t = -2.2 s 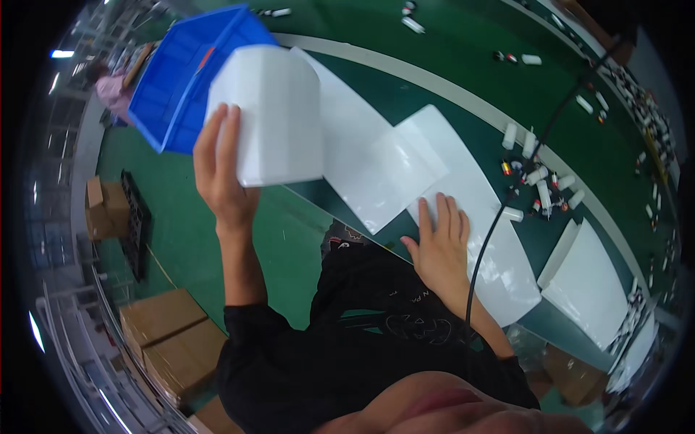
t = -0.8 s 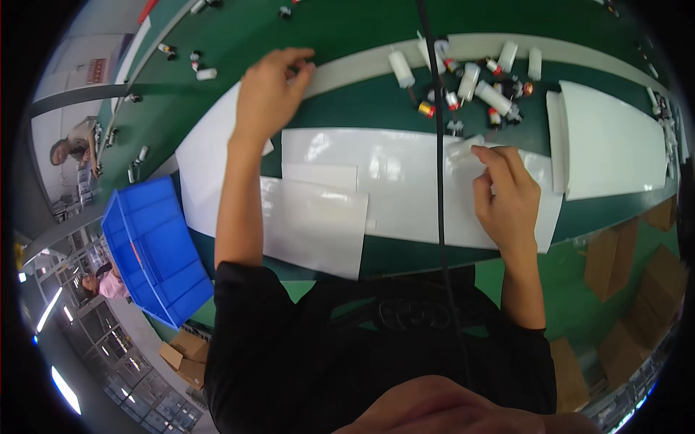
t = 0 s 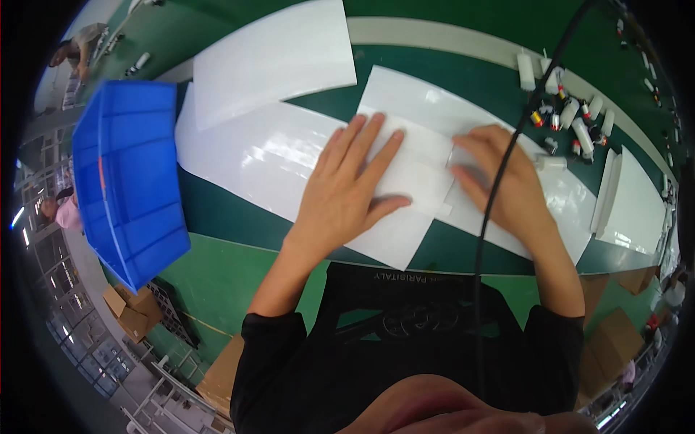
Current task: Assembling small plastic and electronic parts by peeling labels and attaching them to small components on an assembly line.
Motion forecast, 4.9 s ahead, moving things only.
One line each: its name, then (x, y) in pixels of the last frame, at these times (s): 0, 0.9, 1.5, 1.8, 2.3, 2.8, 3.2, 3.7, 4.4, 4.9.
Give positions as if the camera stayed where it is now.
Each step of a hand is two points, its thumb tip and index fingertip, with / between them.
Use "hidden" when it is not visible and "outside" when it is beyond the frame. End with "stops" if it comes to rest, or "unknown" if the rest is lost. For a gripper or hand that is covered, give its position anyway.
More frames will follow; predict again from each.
wired battery and white tube assembly: hidden outside outside outside outside outside outside (573, 45) (429, 68) (444, 73)
small white label strip: hidden hidden hidden hidden hidden hidden hidden (513, 179) (494, 101) (491, 105)
left hand: (405, 198)/(401, 135) (431, 191)/(443, 149) (433, 190)/(449, 156) (429, 191)/(441, 160) (428, 193)/(443, 164) (436, 64)/(440, 57) outside (480, 9)/(486, 2) (398, 60)/(446, 60) (432, 88)/(440, 62)
right hand: (460, 173)/(464, 143) (454, 142)/(465, 133) (461, 155)/(467, 147) (456, 158)/(466, 154) (455, 148)/(462, 143) (445, 153)/(443, 128) (454, 170)/(456, 157) (485, 193)/(517, 163) (450, 122)/(465, 92) (465, 127)/(462, 105)

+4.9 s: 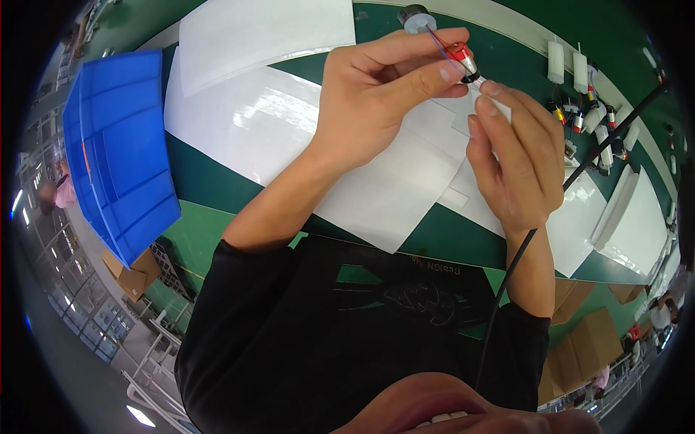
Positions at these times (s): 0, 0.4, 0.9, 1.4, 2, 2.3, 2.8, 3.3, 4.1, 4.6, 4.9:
wired battery and white tube assembly: (462, 63) (456, 74) (446, 75) (457, 101) (455, 124) (437, 148) outside outside outside stops
wired battery and white tube assembly: hidden hidden hidden hidden hidden hidden hidden hidden (525, 162) (463, 89) (455, 81)
small white label strip: (514, 101) (511, 103) (508, 106) (465, 120) (451, 139) (438, 159) hidden hidden hidden hidden hidden
left hand: (444, 68)/(456, 36) (444, 73)/(457, 45) (437, 62)/(447, 52) (455, 96)/(459, 78) (434, 141)/(444, 112) (429, 176)/(451, 134) outside unknown
right hand: (478, 117)/(479, 97) (481, 122)/(475, 99) (497, 127)/(520, 96) (469, 134)/(524, 74) (460, 145)/(468, 105) (451, 143)/(452, 123) (430, 150)/(431, 135) (428, 132)/(438, 128) (566, 97)/(477, 82) (467, 126)/(484, 90) (469, 125)/(489, 101)

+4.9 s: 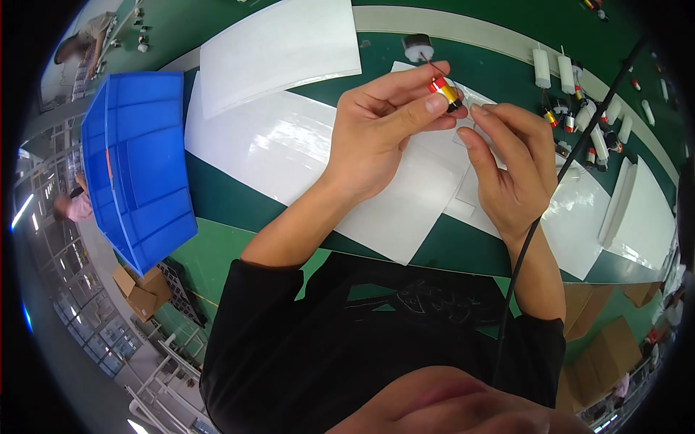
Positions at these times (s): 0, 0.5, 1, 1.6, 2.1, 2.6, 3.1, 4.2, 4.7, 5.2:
wired battery and white tube assembly: (446, 93) (443, 103) (424, 101) (373, 81) (350, 109) (374, 117) (390, 101) (433, 99) (435, 134) outside
small white label strip: hidden hidden hidden hidden hidden (473, 152) (406, 207) (454, 114) (437, 146) hidden
left hand: (434, 100)/(447, 74) (439, 109)/(449, 87) (399, 74)/(411, 63) (368, 61)/(382, 50) (391, 90)/(397, 81) (399, 106)/(404, 94) (397, 89)/(405, 80) (424, 108)/(437, 80) (428, 162)/(434, 124) outside
right hand: (465, 133)/(477, 108) (460, 138)/(460, 116) (513, 127)/(515, 111) (471, 154)/(478, 145) (477, 161)/(484, 158) (480, 160)/(479, 148) (408, 216)/(394, 188) (450, 124)/(465, 89) (457, 153)/(463, 127) (411, 138)/(411, 123)

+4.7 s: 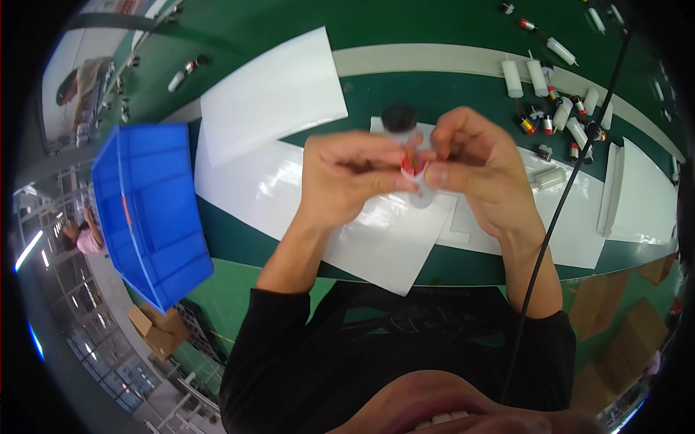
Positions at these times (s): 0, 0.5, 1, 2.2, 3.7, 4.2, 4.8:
wired battery and white tube assembly: (413, 163) (257, 29) (151, 101) stops
wired battery and white tube assembly: outside outside outside (417, 136) (381, 127) (366, 136) (367, 139)
left hand: (409, 189)/(409, 155) (274, 27)/(273, 12) outside (394, 112)/(429, 111) (347, 111)/(361, 102) (350, 127)/(362, 117) (356, 130)/(365, 118)
right hand: (430, 178)/(435, 153) (396, 169)/(393, 155) (407, 133)/(407, 111) (408, 158)/(403, 101) (475, 177)/(475, 170) (451, 197)/(456, 192) (452, 197)/(455, 187)

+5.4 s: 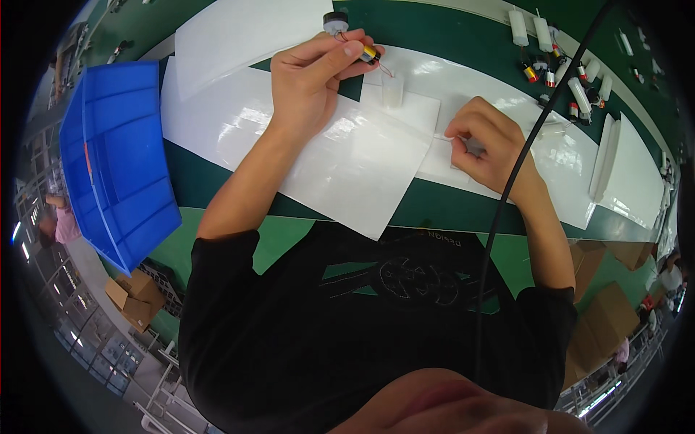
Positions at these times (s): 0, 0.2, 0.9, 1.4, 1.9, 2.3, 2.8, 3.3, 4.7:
wired battery and white tube assembly: (370, 55) (375, 48) (366, 54) (390, 121) outside (137, 19) stops
wired battery and white tube assembly: outside outside outside outside outside outside (453, 39) (444, 25) (431, 41)
small white label strip: (443, 138) (438, 126) (379, 67) (391, 130) outside hidden hidden hidden hidden
left hand: (347, 44)/(361, 37) (352, 39)/(364, 32) (364, 53)/(371, 46) (377, 134)/(380, 102) outside outside (416, 40)/(433, 28) (410, 48)/(420, 26) (387, 43)/(396, 35)
right hand: (458, 142)/(457, 131) (433, 134)/(443, 123) (388, 70)/(394, 58) (399, 128)/(386, 95) outside outside (441, 113)/(450, 82) (448, 97)/(447, 54) (449, 160)/(453, 158)

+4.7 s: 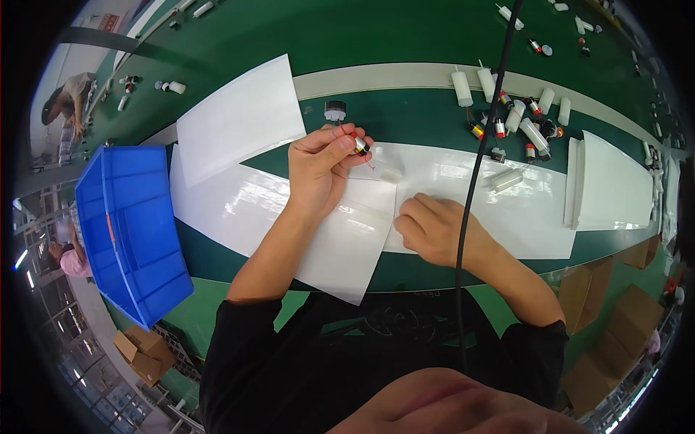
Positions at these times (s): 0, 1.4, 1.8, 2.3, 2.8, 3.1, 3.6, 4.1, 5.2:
wired battery and white tube assembly: (361, 148) (355, 160) (308, 115) (243, 48) (243, 48) (243, 48) (243, 48) (243, 48) hidden
wired battery and white tube assembly: (526, 35) (526, 35) (526, 35) (448, 3) (356, 119) (345, 128) (342, 126) (352, 130) (338, 145)
small white label strip: hidden (378, 161) (309, 111) hidden hidden hidden hidden hidden hidden
left hand: (344, 139)/(351, 130) (372, 174)/(366, 145) (287, 120)/(290, 92) (336, 120)/(347, 97) (328, 115)/(350, 100) (336, 132)/(345, 102) (326, 131)/(337, 108) (342, 137)/(349, 122) (328, 125)/(314, 99)
right hand: (415, 229)/(417, 227) (384, 161)/(385, 147) (417, 76)/(409, 67) (448, 13)/(451, 7) (381, 130)/(382, 105) (374, 171)/(381, 138) (382, 162)/(372, 134) (388, 165)/(368, 142) (411, 159)/(399, 135)

